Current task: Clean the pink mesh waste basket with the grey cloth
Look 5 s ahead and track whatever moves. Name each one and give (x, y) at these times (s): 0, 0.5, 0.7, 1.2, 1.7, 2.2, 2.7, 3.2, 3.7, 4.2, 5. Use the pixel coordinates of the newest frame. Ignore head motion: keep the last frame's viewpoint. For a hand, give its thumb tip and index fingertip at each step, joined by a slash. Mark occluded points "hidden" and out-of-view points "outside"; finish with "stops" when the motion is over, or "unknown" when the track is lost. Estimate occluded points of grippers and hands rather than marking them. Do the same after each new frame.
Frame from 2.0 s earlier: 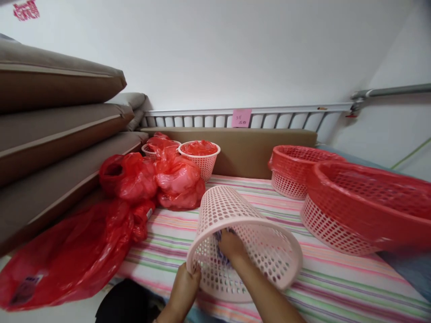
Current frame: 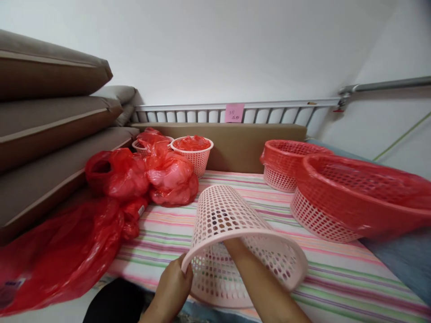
pink mesh waste basket: (236, 242) (235, 242) (235, 243) (235, 242) (233, 243) (231, 242) (229, 237) (229, 244) (232, 243) (235, 241) (230, 240)
grey cloth: (218, 249) (219, 249) (220, 248) (213, 244) (212, 246) (212, 254) (217, 262) (224, 271) (221, 256) (218, 244) (208, 265)
left hand: (188, 264)/(195, 264) (188, 262)/(194, 263) (189, 262)/(193, 262) (188, 262)/(191, 262) (187, 264)/(192, 262) (186, 264)/(191, 268) (186, 260)/(192, 266) (180, 260)/(187, 258) (181, 264)/(190, 260) (205, 276)/(205, 286) (191, 266)/(194, 273)

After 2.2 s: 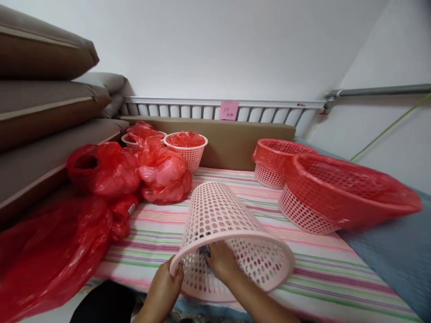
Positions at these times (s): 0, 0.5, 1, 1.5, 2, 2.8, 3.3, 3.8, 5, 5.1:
grey cloth: (205, 251) (211, 259) (218, 268) (215, 253) (212, 241) (202, 262) (213, 227) (214, 250) (217, 249) (221, 273)
left hand: (181, 263)/(186, 267) (181, 260)/(186, 265) (174, 260)/(182, 257) (176, 264)/(184, 259) (199, 274)/(199, 283) (185, 265)/(188, 271) (184, 262)/(189, 261) (186, 262)/(192, 256) stops

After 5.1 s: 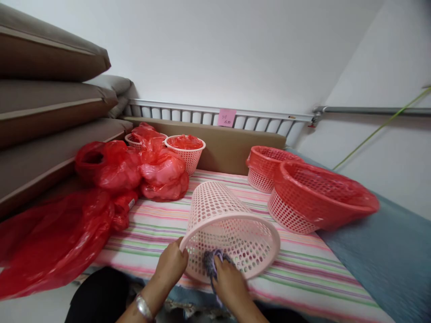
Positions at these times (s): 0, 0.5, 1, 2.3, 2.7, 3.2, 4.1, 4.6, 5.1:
pink mesh waste basket: (224, 230) (226, 228) (226, 229) (224, 233) (222, 224) (219, 233) (216, 233) (219, 232) (220, 233)
grey cloth: (212, 263) (211, 247) (211, 234) (207, 235) (206, 255) (200, 243) (201, 269) (204, 256) (206, 244)
left hand: (183, 249)/(187, 244) (185, 249)/(191, 243) (185, 247)/(190, 241) (204, 262)/(201, 266) (186, 245)/(188, 256) (176, 248)/(185, 233) (174, 247)/(179, 244) (175, 247)/(182, 233) (177, 247)/(184, 228)

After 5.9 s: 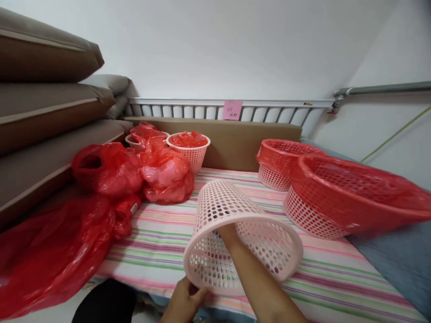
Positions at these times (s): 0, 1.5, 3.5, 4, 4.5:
pink mesh waste basket: (236, 235) (230, 244) (229, 249) (231, 249) (235, 245)
grey cloth: (217, 226) (208, 252) (210, 282) (214, 251) (215, 251)
left hand: (204, 279)/(204, 277) (181, 271)/(188, 260) (175, 272)/(186, 257) (177, 274)/(189, 255) (203, 284)/(204, 287)
right hand: (213, 212)/(213, 205) (208, 236)/(207, 226) (219, 297)/(213, 272) (213, 232)/(210, 225) (212, 231)/(210, 226)

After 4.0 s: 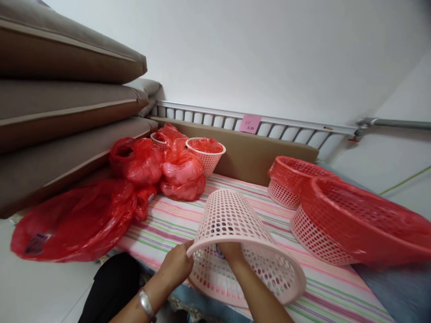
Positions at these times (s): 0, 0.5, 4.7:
pink mesh waste basket: (238, 247) (241, 246) (226, 239)
left hand: (188, 257)/(199, 245) (209, 273)/(208, 277) (183, 260)/(187, 260)

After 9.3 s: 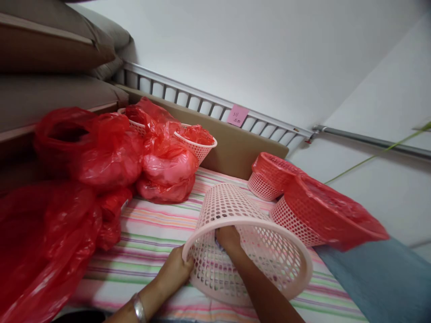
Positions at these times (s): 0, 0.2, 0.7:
left hand: (193, 255)/(200, 255) (192, 257)/(200, 257) (193, 262)/(198, 266)
right hand: (218, 228)/(219, 222) (221, 252)/(221, 240) (220, 253)/(221, 242)

